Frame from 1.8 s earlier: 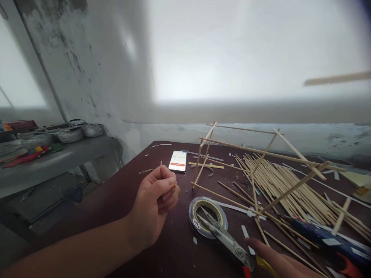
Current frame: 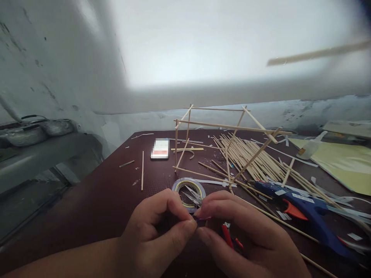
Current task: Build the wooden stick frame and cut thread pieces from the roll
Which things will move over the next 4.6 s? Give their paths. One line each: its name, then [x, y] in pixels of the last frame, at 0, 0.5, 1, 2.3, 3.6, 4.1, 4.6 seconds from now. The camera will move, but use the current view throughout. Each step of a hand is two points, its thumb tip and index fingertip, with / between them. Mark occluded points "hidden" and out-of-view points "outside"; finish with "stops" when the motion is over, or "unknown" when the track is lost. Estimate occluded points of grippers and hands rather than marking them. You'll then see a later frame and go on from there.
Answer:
thin purple thread: [201, 220] [198, 222] [200, 220] [202, 231] [199, 218] [200, 225] [202, 228]
left hand: [191, 221]/[184, 231] [195, 223]/[185, 232] [193, 219]/[186, 229] [192, 233]/[192, 237] [188, 210]/[186, 212] [192, 220]/[183, 230] [197, 229]/[191, 236]
right hand: [205, 224]/[202, 218] [208, 222]/[203, 224] [212, 219]/[209, 219] [211, 217]/[203, 203] [211, 220]/[207, 198] [210, 225]/[205, 209] [210, 223]/[207, 223]

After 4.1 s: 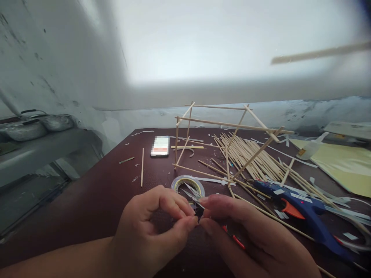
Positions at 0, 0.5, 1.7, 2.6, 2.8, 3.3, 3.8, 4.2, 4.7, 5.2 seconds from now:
thin purple thread: [198, 221] [201, 224] [202, 224] [195, 224] [197, 224] [199, 216] [190, 203] [181, 191] [167, 173] hidden
left hand: [191, 216]/[182, 225] [196, 225]/[189, 231] [197, 232]/[189, 240] [194, 231]/[188, 237] [195, 230]/[189, 235] [195, 229]/[198, 226] [204, 225]/[208, 231] [212, 241]/[208, 252] [153, 136]/[171, 160] unknown
right hand: [208, 221]/[204, 206] [209, 219]/[206, 219] [210, 212]/[203, 201] [210, 227]/[192, 212] [212, 228]/[201, 206] [209, 218]/[197, 198] [212, 218]/[202, 192] [215, 220]/[203, 200] [220, 211]/[207, 176] unknown

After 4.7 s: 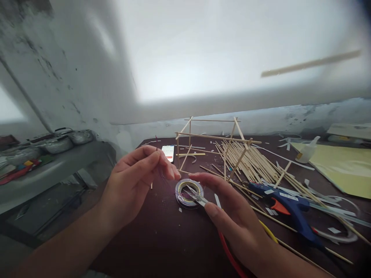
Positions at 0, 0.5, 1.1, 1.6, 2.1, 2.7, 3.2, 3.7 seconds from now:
thin purple thread: [168, 173] [124, 168] [126, 187] [145, 184] [145, 188] [158, 192] [177, 191] [173, 193]
left hand: [159, 152]/[168, 164] [127, 172]/[134, 188] [87, 166]/[91, 172] [105, 171]/[105, 172] [105, 176]/[108, 177] [147, 183]/[155, 178] [175, 189]/[178, 192] [173, 194]/[179, 195]
right hand: [204, 198]/[197, 176] [109, 211]/[114, 202] [148, 194]/[144, 182] [173, 189]/[166, 180] [173, 192]/[167, 183] [171, 202]/[163, 176] [177, 190]/[178, 167] [177, 191]/[175, 173]

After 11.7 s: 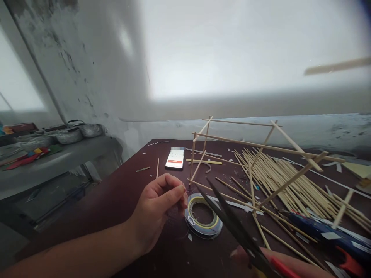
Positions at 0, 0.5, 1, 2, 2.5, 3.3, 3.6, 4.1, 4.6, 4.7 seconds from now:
thin purple thread: [187, 191] [175, 201] [210, 232] [239, 258] [236, 258] [237, 255] [240, 259] [242, 265] [244, 267] [245, 267]
left hand: [185, 187]/[180, 193] [176, 176]/[174, 184] [215, 221]/[205, 225] [244, 263]/[230, 264] [242, 258]/[226, 259] [232, 252]/[225, 259] [236, 258]/[230, 263] [237, 264]/[232, 268] [238, 266]/[229, 267] [236, 264]/[227, 265]

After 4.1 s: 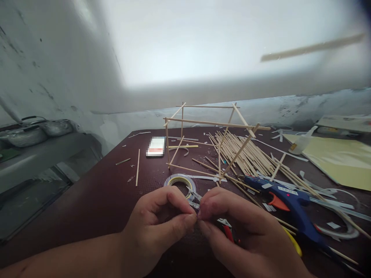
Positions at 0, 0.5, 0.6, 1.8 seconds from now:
left hand: [195, 216]/[192, 220] [195, 217]/[190, 220] [194, 216]/[190, 219] [196, 224]/[196, 226]
right hand: [207, 220]/[205, 222] [208, 213]/[209, 218] [208, 212]/[210, 217] [209, 222]/[197, 203]

